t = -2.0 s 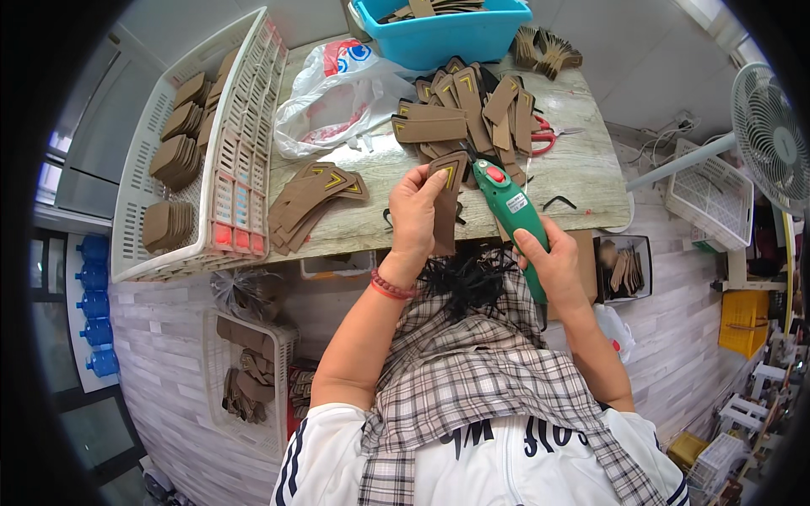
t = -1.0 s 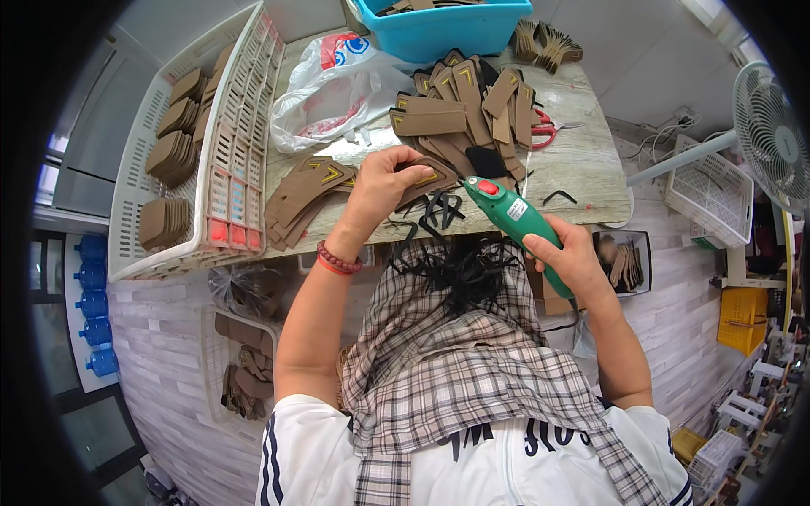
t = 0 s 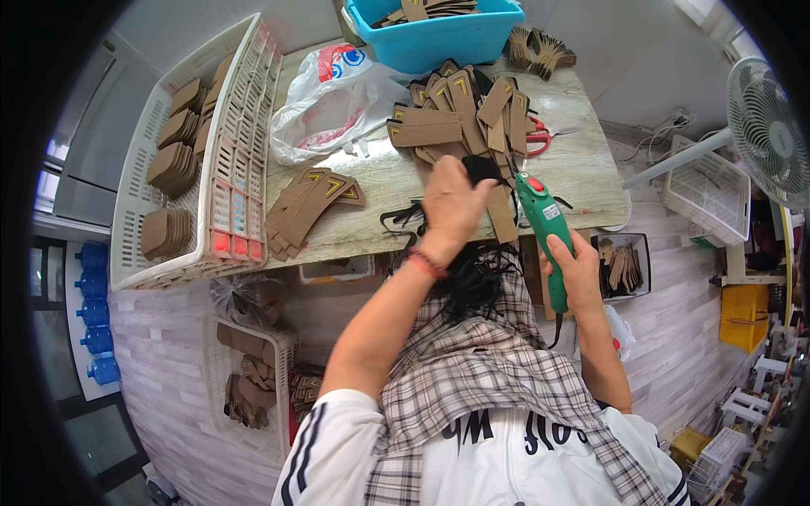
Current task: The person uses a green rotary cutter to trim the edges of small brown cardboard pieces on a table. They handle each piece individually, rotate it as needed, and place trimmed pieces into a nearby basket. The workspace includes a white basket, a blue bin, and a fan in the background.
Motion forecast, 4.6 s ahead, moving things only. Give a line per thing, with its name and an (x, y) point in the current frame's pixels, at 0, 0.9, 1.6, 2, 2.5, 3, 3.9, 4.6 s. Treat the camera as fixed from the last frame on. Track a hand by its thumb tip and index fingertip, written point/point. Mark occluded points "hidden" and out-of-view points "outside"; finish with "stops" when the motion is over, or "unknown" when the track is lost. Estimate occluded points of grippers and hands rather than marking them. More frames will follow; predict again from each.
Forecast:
green electric cutter: (547, 228) (512, 236) (523, 223) (526, 227) (526, 232) (529, 238) (503, 229) (519, 233)
brown piece with yellow chevron: (494, 200) (459, 186) (488, 209) (473, 216) (448, 204) (435, 196) (369, 190) (299, 202)
left hand: (488, 182)/(459, 173) (441, 168)/(446, 169) (471, 190)/(476, 190) (461, 189)/(467, 190) (445, 183)/(451, 184) (437, 182)/(439, 184) (378, 176)/(379, 181) (399, 131)/(392, 135)
right hand: (551, 238)/(546, 242) (513, 254)/(513, 244) (526, 243)/(522, 240) (532, 245)/(528, 238) (532, 253)/(532, 238) (539, 263)/(538, 241) (511, 252)/(510, 235) (526, 254)/(523, 246)

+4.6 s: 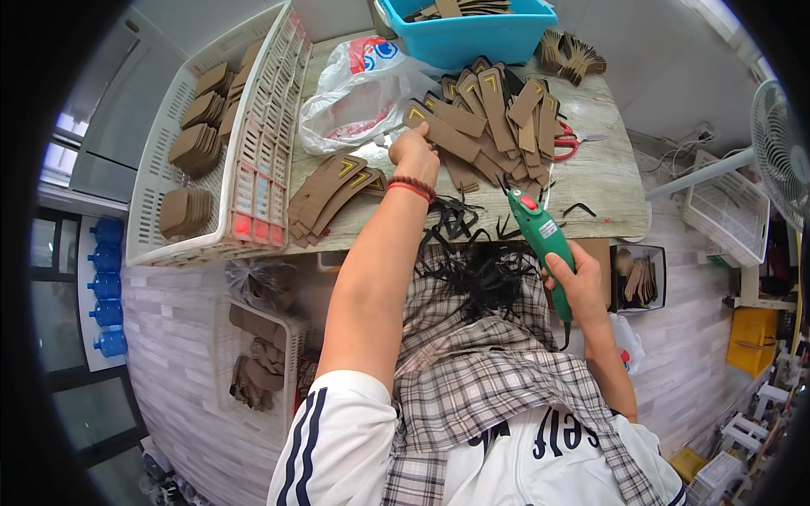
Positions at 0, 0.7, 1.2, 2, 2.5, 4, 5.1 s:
green electric cutter: (542, 237) (530, 240) (538, 234) (546, 232) (549, 236) (516, 225) (532, 223)
brown piece with yellow chevron: (443, 133) (475, 182) (491, 186) (481, 206) (469, 194) (413, 202) (327, 192)
brown piece with yellow chevron: (456, 116) (456, 116) (456, 116) (456, 116) (456, 116) (456, 116) (465, 160)
left hand: (427, 127)/(420, 131) (456, 165)/(454, 160) (475, 172)/(475, 171) (475, 183)/(478, 180) (468, 174)/(471, 171) (417, 193)/(419, 194) (445, 143)/(446, 139)
right hand: (547, 257)/(545, 250) (531, 263)/(534, 247) (537, 258)/(539, 245) (547, 253)/(546, 241) (554, 256)/(550, 246) (525, 247)/(525, 236) (532, 247)/(537, 229)

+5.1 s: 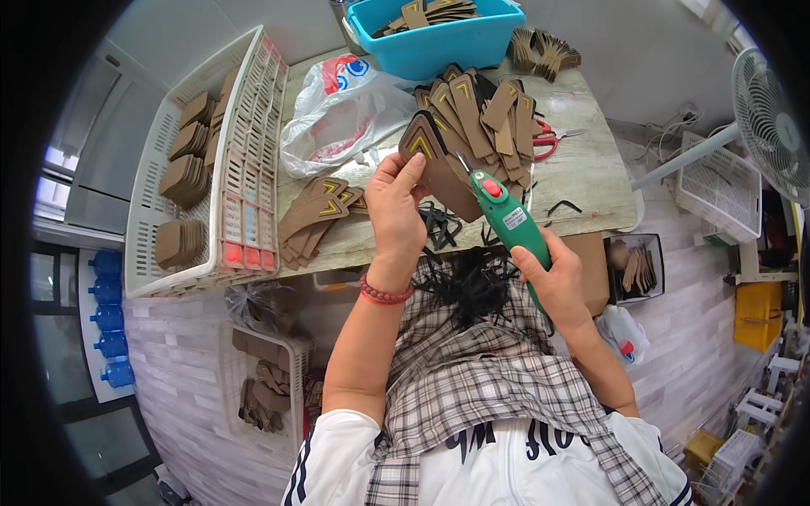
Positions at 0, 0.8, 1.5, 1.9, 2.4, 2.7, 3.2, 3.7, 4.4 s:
green electric cutter: (513, 228) (521, 227) (529, 232) (533, 237) (530, 242) (512, 237) (490, 246) (485, 243) (528, 240)
brown piece with yellow chevron: (440, 171) (473, 192) (449, 213) (437, 200) (434, 206) (430, 218) (398, 220) (404, 227) (314, 215)
left hand: (418, 156)/(419, 152) (460, 180)/(464, 180) (442, 186)/(449, 183) (437, 186)/(439, 183) (438, 197)/(438, 198) (436, 206)/(436, 208) (404, 211)/(404, 214) (417, 218)/(416, 222) (448, 139)/(424, 121)
right hand: (514, 252)/(519, 232) (522, 252)/(526, 233) (534, 256)/(534, 238) (543, 263)/(541, 244) (543, 269)/(543, 249) (527, 264)/(527, 244) (502, 271)/(502, 255) (496, 268)/(497, 252) (531, 261)/(530, 252)

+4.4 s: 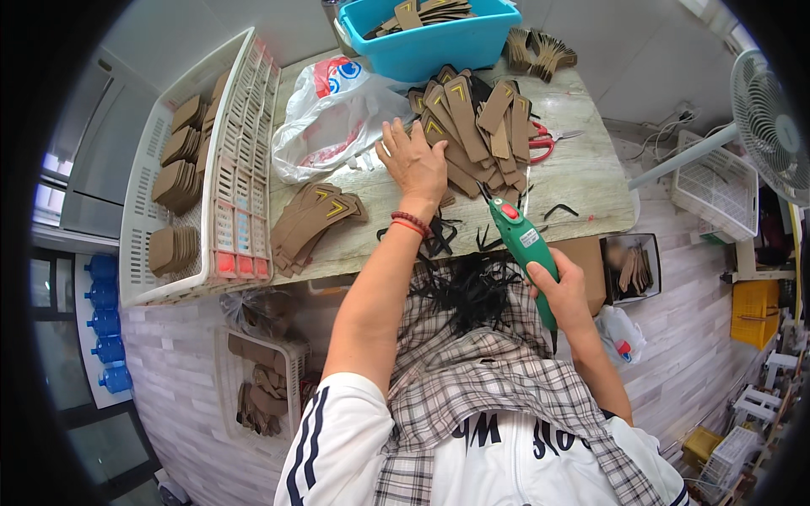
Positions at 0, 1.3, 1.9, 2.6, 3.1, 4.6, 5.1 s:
green electric cutter: (525, 245) (513, 251) (524, 246) (531, 239) (533, 242) (508, 248) (528, 248)
brown piece with yellow chevron: hidden (438, 198) (472, 197) (483, 225) (449, 213) (367, 213) (308, 228)
brown piece with yellow chevron and black backing: (451, 148) hidden (404, 199) stops
left hand: (443, 142)/(419, 123) (421, 170)/(415, 169) (452, 176)/(446, 177) (466, 200)/(464, 198) (443, 188)/(447, 184) (366, 206)/(367, 204) (430, 150)/(407, 152)
right hand: (529, 266)/(527, 257) (516, 277)/(521, 259) (527, 271)/(529, 249) (533, 265)/(534, 247) (537, 268)/(538, 247) (518, 275)/(518, 255) (532, 270)/(531, 262)

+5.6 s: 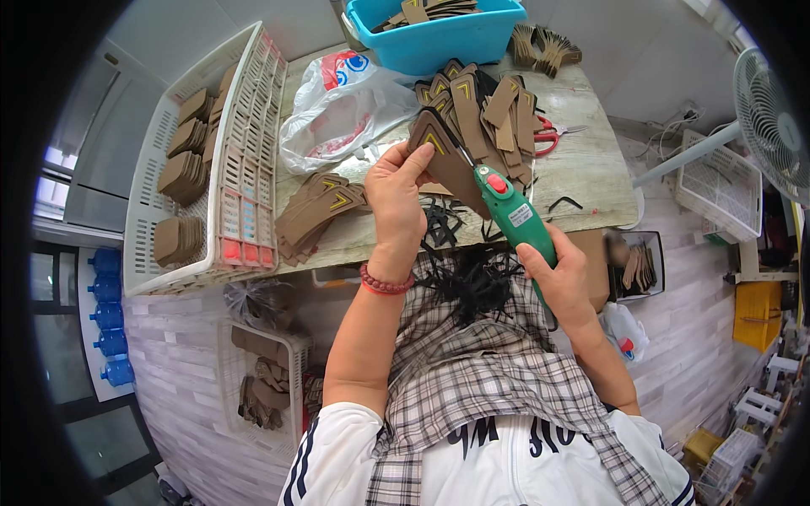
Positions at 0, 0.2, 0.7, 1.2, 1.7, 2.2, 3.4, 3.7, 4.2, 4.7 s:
green electric cutter: (518, 224) (520, 229) (527, 222) (534, 229) (535, 233) (535, 242) (514, 222) stops
brown piece with yellow chevron: (449, 164) (463, 176) (485, 204) (461, 209) (446, 216) (433, 199) (317, 215) stops
left hand: (424, 144)/(429, 141) (443, 151)/(448, 151) (469, 180)/(473, 181) (460, 182)/(464, 180) (452, 183)/(457, 180) (447, 194)/(446, 190) (441, 162)/(438, 160) (448, 164)/(447, 163) (459, 165)/(457, 165) (461, 170)/(462, 168)
right hand: (520, 249)/(525, 228) (522, 253)/(527, 233) (530, 249)/(532, 229) (537, 252)/(536, 239) (540, 258)/(538, 243) (548, 271)/(544, 250) (517, 246)/(520, 234) stops

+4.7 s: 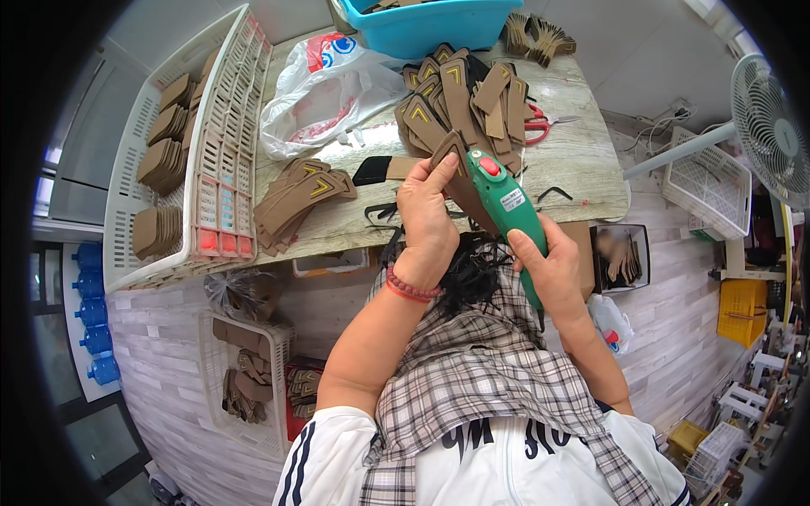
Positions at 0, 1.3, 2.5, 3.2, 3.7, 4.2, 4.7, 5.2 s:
green electric cutter: (508, 209) (528, 220) (513, 232) (524, 224) (529, 223) (528, 231) (526, 239) (514, 240)
brown piece with yellow chevron: (463, 183) (290, 200) hidden hidden hidden hidden hidden hidden
brown piece with yellow chevron and black backing: (392, 168) (407, 169) (462, 176) (485, 187) (475, 207) (445, 193) (432, 190) (432, 212)
left hand: (450, 155)/(450, 154) (381, 175)/(391, 160) (431, 152)/(427, 148) (461, 171)/(458, 170) (459, 182)/(458, 178) (431, 169)/(436, 168) (426, 178)/(424, 174) (436, 198)/(430, 196)
right hand: (511, 235)/(512, 222) (529, 242)/(529, 233) (516, 259)/(520, 239) (526, 248)/(525, 237) (532, 248)/(531, 235) (534, 257)/(531, 241) (535, 270)/(534, 247) (527, 273)/(525, 247)

